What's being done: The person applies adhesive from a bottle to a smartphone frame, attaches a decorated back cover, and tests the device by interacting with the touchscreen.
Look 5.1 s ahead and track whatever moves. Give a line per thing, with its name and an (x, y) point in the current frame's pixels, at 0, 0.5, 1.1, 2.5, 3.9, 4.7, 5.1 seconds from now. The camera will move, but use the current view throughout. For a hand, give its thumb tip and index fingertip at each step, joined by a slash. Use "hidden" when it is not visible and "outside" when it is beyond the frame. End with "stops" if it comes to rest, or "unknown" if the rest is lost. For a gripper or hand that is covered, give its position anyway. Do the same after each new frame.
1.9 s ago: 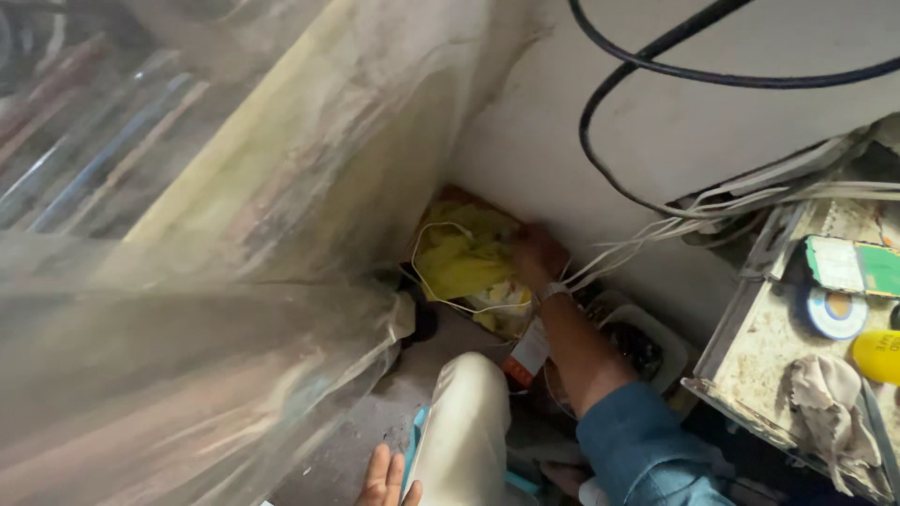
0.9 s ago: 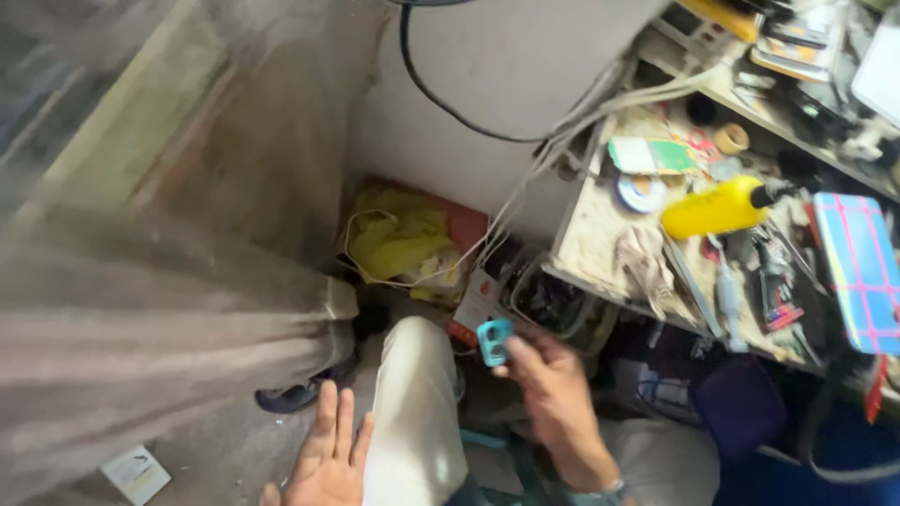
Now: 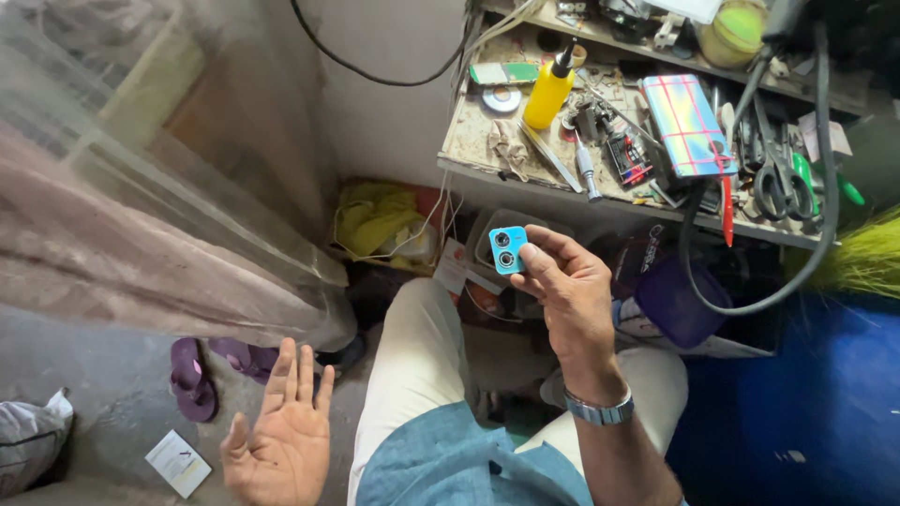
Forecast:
teal phone camera lens cover: (508, 249) (535, 274) (558, 306) (514, 327) hidden hidden hidden
left hand: (234, 417)/(292, 351) (260, 428)/(317, 359) (271, 433)/(324, 362) (246, 425)/(298, 350) (245, 433)/(300, 353) (287, 388)/(342, 315) (294, 387)/(346, 312)
right hand: (530, 248)/(525, 230) (560, 276)/(556, 254) (569, 319)/(570, 297) (525, 324)/(519, 325) (515, 343)/(516, 358) (616, 385)/(617, 388) (623, 359)/(624, 362)

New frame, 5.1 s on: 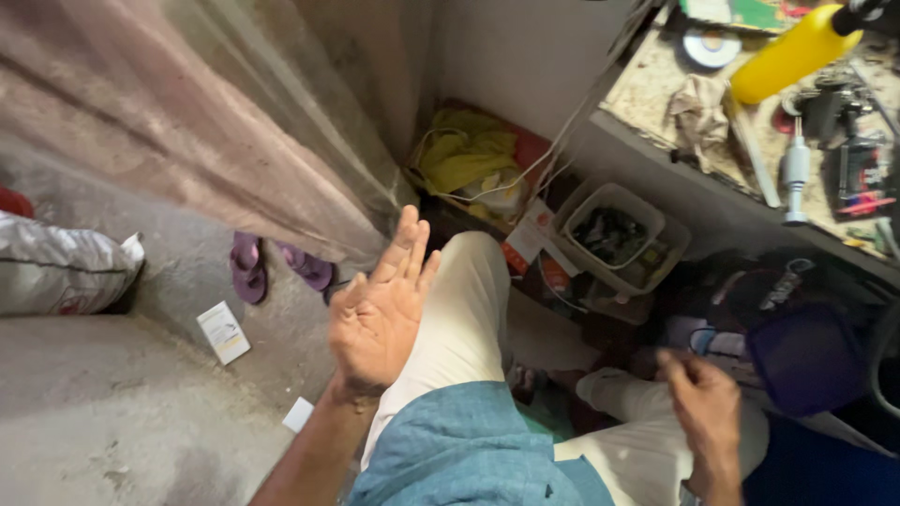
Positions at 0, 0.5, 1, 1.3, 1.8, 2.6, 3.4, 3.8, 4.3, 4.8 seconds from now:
yellow squeeze bottle with needle tip: (792, 53) (792, 53) (810, 121) (653, 282) (619, 285) (622, 274) stops
left hand: (353, 276)/(414, 222) (350, 294)/(408, 234) (351, 290)/(405, 230) (429, 285)/(487, 241) (461, 296)/(521, 262) unknown
right hand: (666, 357)/(665, 361) (776, 89)/(855, 61) (782, 135)/(839, 110) (620, 286)/(659, 252) (603, 302)/(612, 255) (619, 293)/(616, 244) (624, 289)/(619, 242) stops

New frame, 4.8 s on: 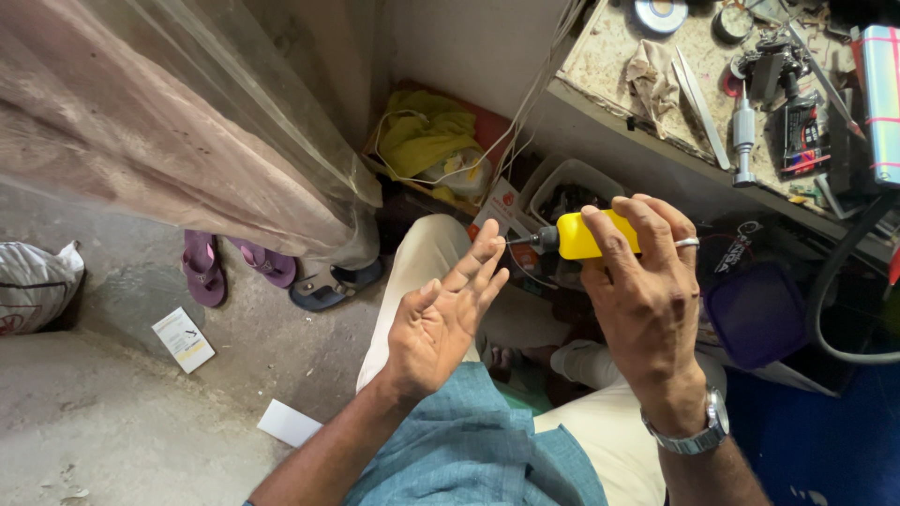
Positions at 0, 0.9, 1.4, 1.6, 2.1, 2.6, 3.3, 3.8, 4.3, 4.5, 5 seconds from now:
yellow squeeze bottle with needle tip: (595, 235) (776, 29) (751, 16) (744, 19) (725, 39) stops
left hand: (432, 281)/(495, 243) (307, 267)/(373, 202) (303, 263)/(367, 200) (304, 260)/(368, 199) (293, 252)/(354, 192) (288, 243)/(344, 187) (303, 238)/(371, 178) (308, 261)/(385, 197) (314, 259)/(390, 196) (316, 257)/(392, 194) (317, 248)/(389, 188)
right hand: (597, 258)/(589, 210) (731, 42)/(786, 10) (728, 49)/(776, 0) (722, 51)/(790, 2) (637, 271)/(660, 233) (657, 374)/(673, 368) (596, 370)/(597, 345) outside unknown

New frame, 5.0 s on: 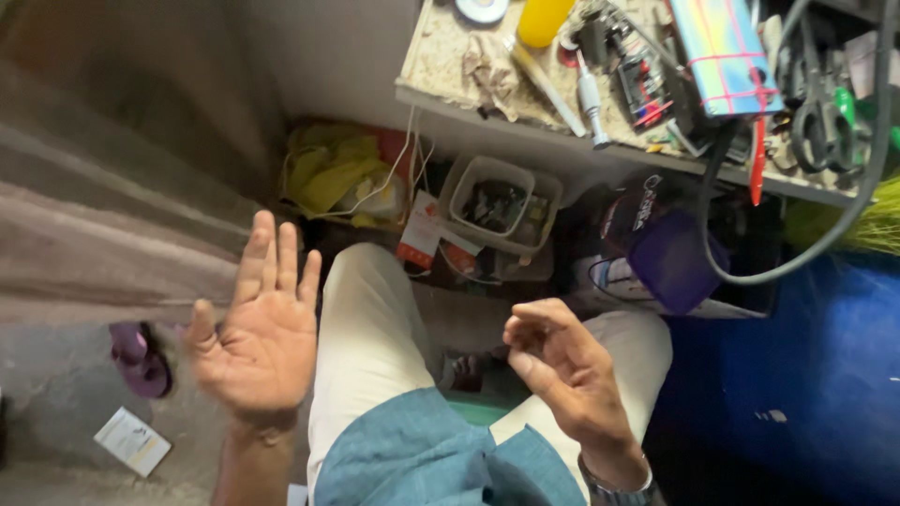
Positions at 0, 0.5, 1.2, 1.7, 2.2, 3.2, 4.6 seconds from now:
left hand: (194, 306)/(266, 226) (179, 284)/(248, 207) (178, 285)/(247, 211) (200, 287)/(265, 213) (209, 290)/(275, 212) (220, 289)/(284, 215) (228, 291)/(290, 215)
right hand: (521, 363)/(521, 315) (596, 354)/(595, 352) (590, 343)/(597, 367) (599, 344)/(603, 354) stops

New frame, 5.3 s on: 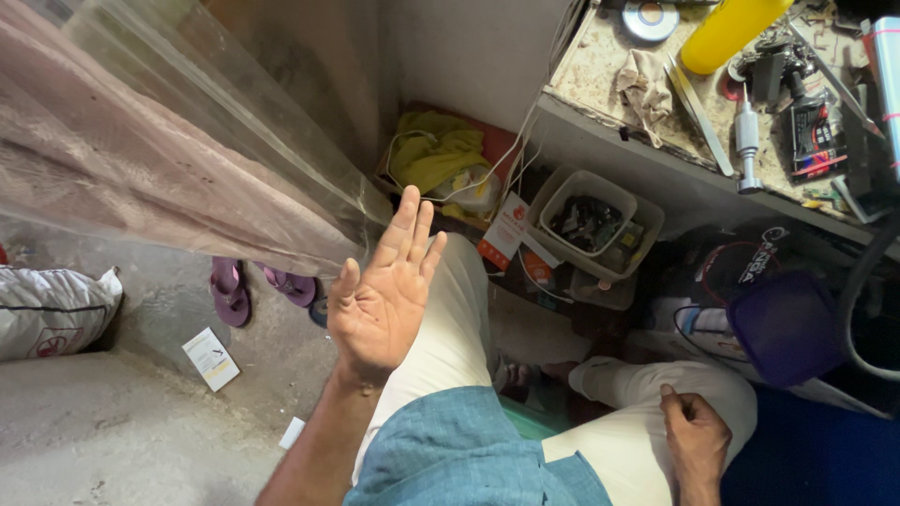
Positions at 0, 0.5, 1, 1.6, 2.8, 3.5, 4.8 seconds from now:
left hand: (345, 261)/(414, 197) (344, 260)/(417, 197) (339, 263)/(410, 199) (363, 214)/(443, 153) (495, 3)/outside (485, 1)/outside outside

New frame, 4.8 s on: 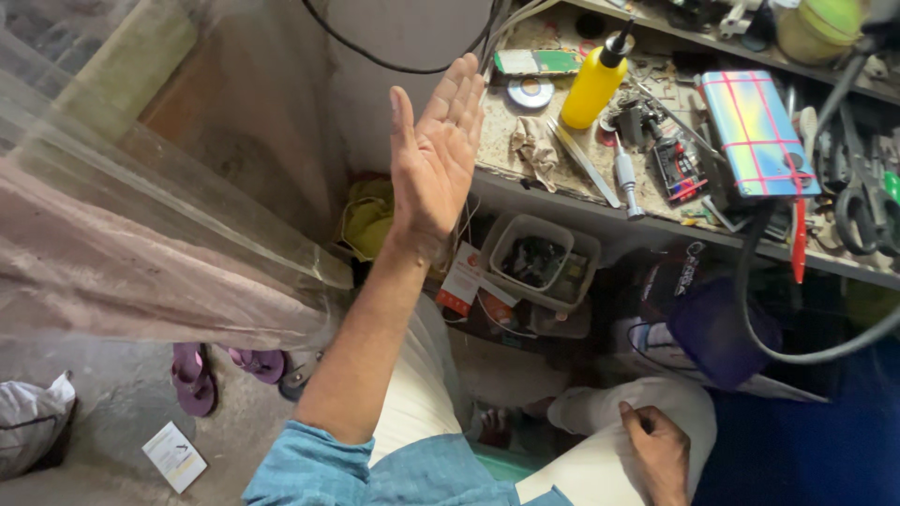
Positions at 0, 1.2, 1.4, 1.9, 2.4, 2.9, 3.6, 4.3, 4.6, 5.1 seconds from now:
left hand: (390, 94)/(465, 58) (386, 94)/(460, 55) (386, 95)/(458, 57) (364, 100)/(453, 55) (354, 136)/(450, 73) (350, 224)/(428, 138) (369, 255)/(422, 157) (372, 255)/(423, 158) (376, 256)/(432, 157) (403, 271)/(439, 165)
right hand: (624, 408)/(629, 419) (623, 405)/(628, 420) (623, 406)/(627, 420) (625, 406)/(629, 421) (580, 386)/(581, 384) (441, 304)/(462, 251) (448, 333)/(496, 264) (449, 336)/(487, 252) (455, 319)/(504, 251) (457, 296)/(504, 249)

